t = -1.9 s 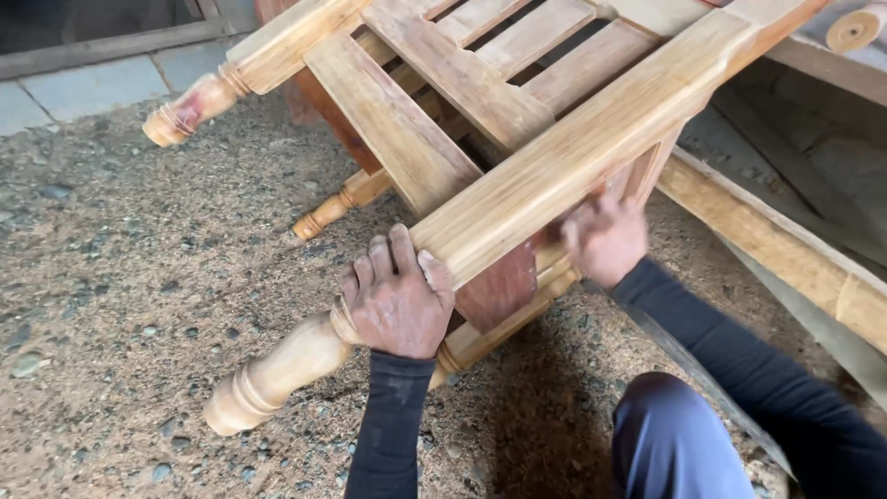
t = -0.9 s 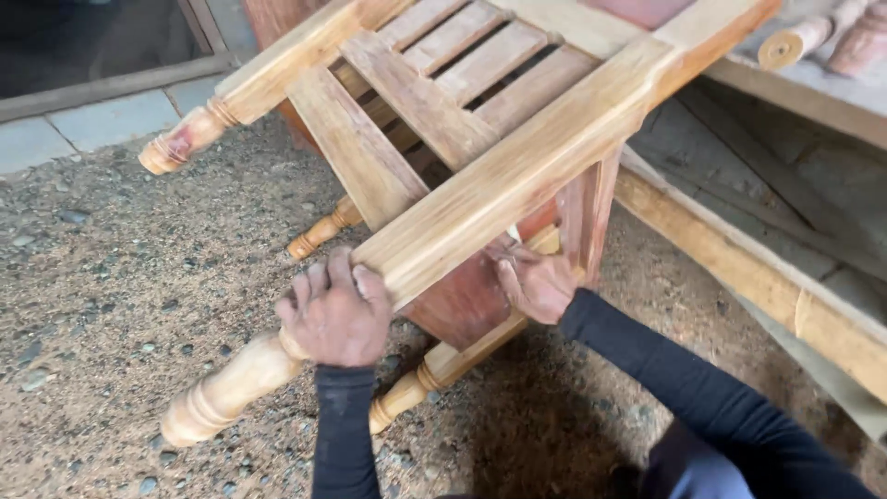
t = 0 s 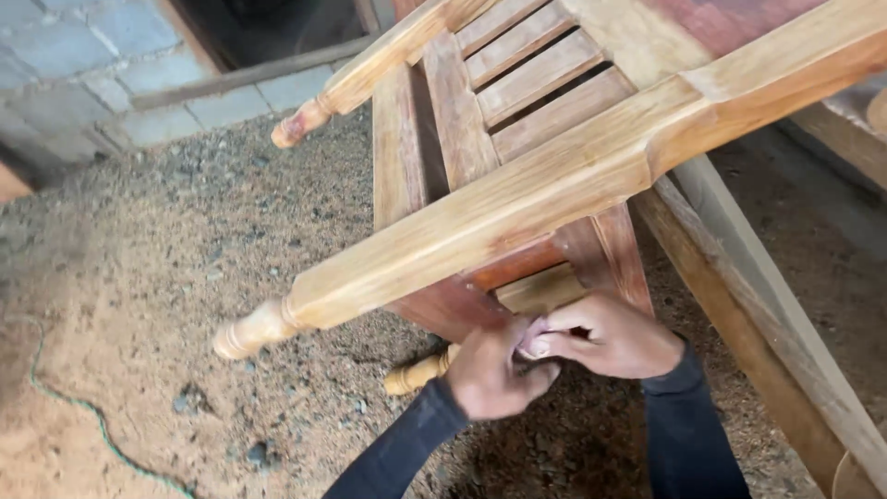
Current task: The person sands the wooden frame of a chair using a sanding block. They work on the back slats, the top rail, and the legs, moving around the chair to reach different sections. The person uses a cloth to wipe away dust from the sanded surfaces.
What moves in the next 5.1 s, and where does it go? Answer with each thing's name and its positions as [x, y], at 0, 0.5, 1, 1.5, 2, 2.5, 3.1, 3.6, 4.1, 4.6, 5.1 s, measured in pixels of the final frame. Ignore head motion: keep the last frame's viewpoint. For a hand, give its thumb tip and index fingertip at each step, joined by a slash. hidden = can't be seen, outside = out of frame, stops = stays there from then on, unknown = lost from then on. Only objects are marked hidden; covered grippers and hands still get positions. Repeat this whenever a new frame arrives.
folded white sandpaper: [534, 342] [523, 270] [527, 251] [526, 253] [528, 252] [531, 252] [530, 245] [535, 258] [500, 274] [512, 267] [524, 260]
left hand: [532, 360]/[525, 314] [511, 283]/[511, 248] [554, 256]/[536, 236] [552, 243]/[551, 257] [547, 232]/[548, 235] [547, 235]/[543, 223] [559, 240]/[546, 214] [541, 245]/[537, 248] [524, 257]/[527, 273] [537, 235]/[534, 235] [529, 253]/[526, 257]
right hand: [539, 347]/[531, 346] [621, 238]/[637, 205] [598, 254]/[608, 207] [606, 252]/[605, 221] [617, 246]/[608, 214] [615, 243]/[613, 206] [615, 243]/[612, 209] [620, 242]/[613, 214] [613, 238]/[610, 203] [613, 238]/[612, 199] [616, 244]/[614, 206]

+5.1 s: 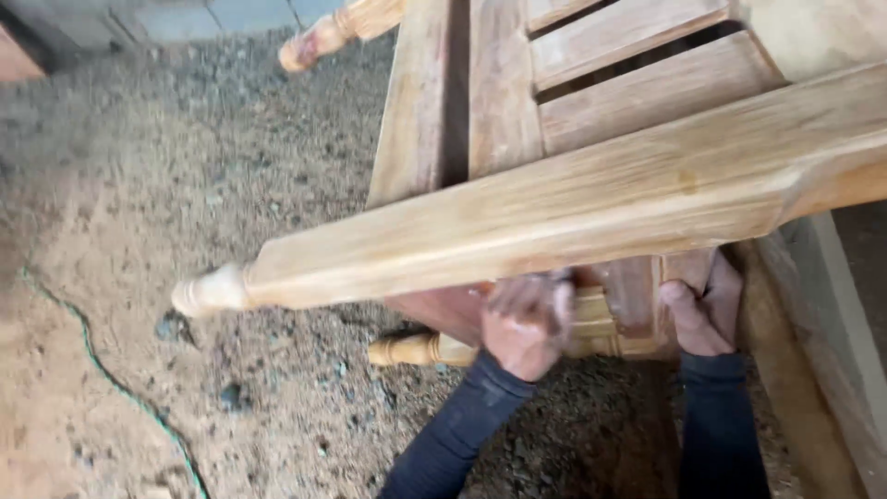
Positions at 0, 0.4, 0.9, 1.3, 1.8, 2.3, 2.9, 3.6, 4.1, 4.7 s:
folded white sandpaper: [543, 280] [529, 281] [580, 342] [632, 285] [659, 304] [469, 287] [602, 279] [516, 303] [510, 300] [589, 289]
left hand: [551, 274]/[547, 274] [557, 294]/[549, 279] [591, 353]/[584, 316] [659, 294]/[650, 262] [678, 310]/[667, 293] [464, 284]/[461, 268] [576, 287]/[574, 266] [511, 310]/[525, 286] [493, 304]/[512, 290] [554, 295]/[571, 276]
right hand: [670, 288]/[676, 230] [692, 285]/[675, 234] [715, 273]/[699, 230] [725, 267]/[694, 208] [753, 269]/[734, 214] [733, 283]/[696, 204] [751, 283]/[727, 212] [723, 271]/[699, 222] [731, 271]/[702, 221] [718, 270]/[690, 220]

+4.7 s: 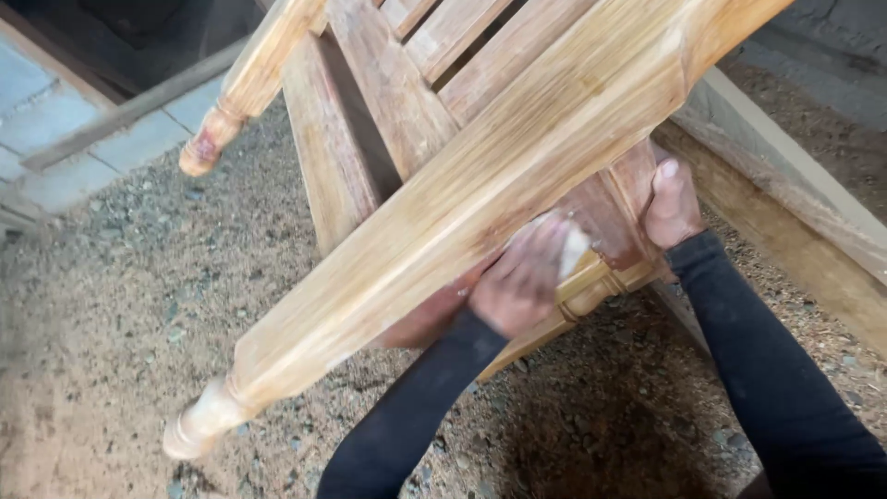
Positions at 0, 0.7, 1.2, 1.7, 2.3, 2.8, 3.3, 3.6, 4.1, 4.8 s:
folded white sandpaper: [565, 245] [486, 303] [500, 302] [483, 300] [570, 234] [565, 236] [573, 228] [568, 229] [544, 241] [547, 260]
left hand: [537, 266]/[543, 241] [485, 312]/[495, 289] [488, 305]/[505, 281] [486, 311]/[499, 284] [554, 254]/[561, 226] [553, 250]/[566, 221] [550, 243]/[567, 220] [539, 252]/[544, 220] [539, 245]/[522, 225] [568, 269]/[559, 255]
right hand: [668, 170]/[620, 141] [667, 166]/[620, 145] [664, 168]/[620, 162] [677, 180]/[623, 163] [665, 167]/[616, 152] [659, 158]/[624, 173] [675, 161]/[625, 150] [667, 163]/[630, 177] [664, 152]/[636, 179] [671, 151]/[619, 145]

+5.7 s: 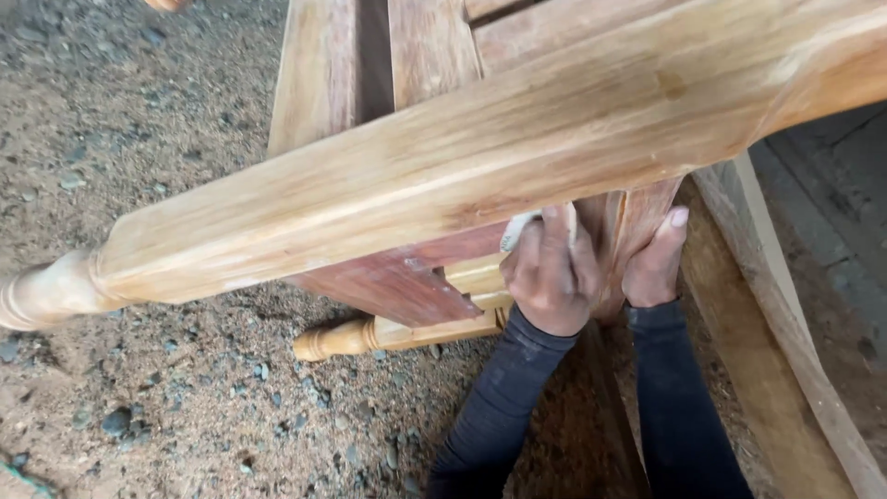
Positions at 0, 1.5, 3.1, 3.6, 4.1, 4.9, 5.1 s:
folded white sandpaper: [538, 226] [539, 312] [558, 260] [540, 254] [485, 261] [506, 267] [540, 240]
left hand: [566, 228]/[554, 200] [543, 328]/[549, 298] [551, 272]/[539, 285] [541, 268]/[531, 263] [499, 268]/[487, 254] [512, 272]/[502, 244] [548, 256]/[538, 288]
right hand: [689, 216]/[633, 179] [686, 215]/[640, 179] outside unknown

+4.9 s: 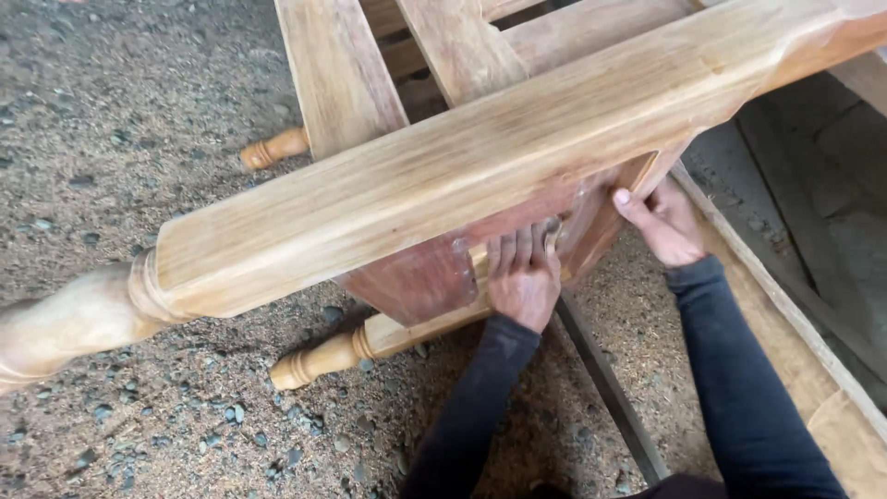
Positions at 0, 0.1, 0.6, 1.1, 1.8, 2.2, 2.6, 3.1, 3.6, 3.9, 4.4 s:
folded white sandpaper: [545, 236] [543, 214] [544, 245] [577, 235] [560, 236] [550, 236] [540, 236] stops
left hand: [554, 239]/[535, 217] [558, 227]/[544, 259] [581, 246]/[572, 223] [576, 280]/[576, 257] [559, 213]/[562, 244] [570, 222]/[573, 233] [570, 229]/[564, 218] [572, 231]/[570, 223] stops
right hand: [619, 199]/[626, 168] [624, 183]/[620, 190] [582, 215]/[589, 195] [591, 215]/[583, 198] [658, 182]/[617, 145] [669, 190]/[629, 146] [673, 185]/[636, 136] [676, 189]/[637, 141] [675, 197]/[638, 155] [674, 196]/[636, 152] [673, 192]/[639, 145]

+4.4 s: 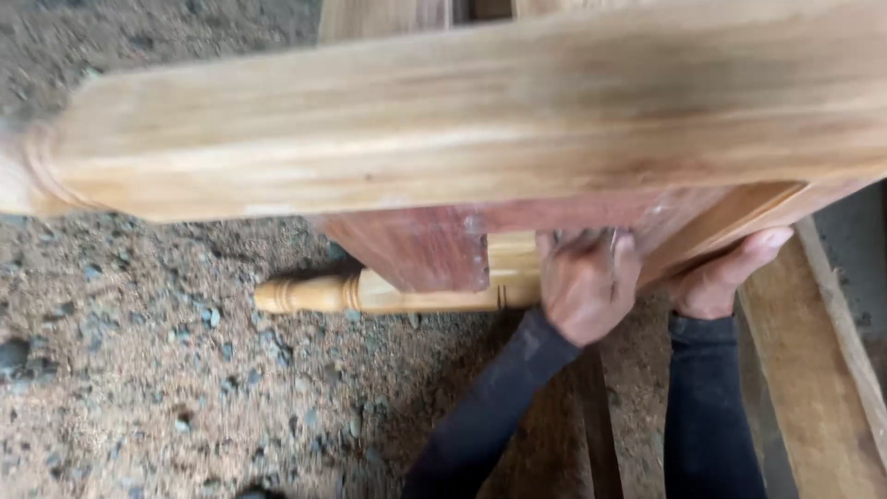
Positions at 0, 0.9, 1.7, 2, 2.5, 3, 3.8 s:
folded white sandpaper: [589, 238] [544, 242] [539, 239] [600, 234] [554, 233] [530, 240] [525, 239]
left hand: [628, 244]/[628, 243] [540, 256]/[541, 231] [514, 252]/[526, 241] [601, 258]/[594, 243] [569, 269]/[567, 232] [543, 256]/[539, 229] [550, 253]/[534, 253]
right hand: [786, 241]/[760, 166] [787, 233]/[771, 173] [787, 237]/[786, 184] [785, 235]/[768, 172] [774, 231]/[751, 166] [774, 233]/[760, 175] [773, 228]/[765, 176]

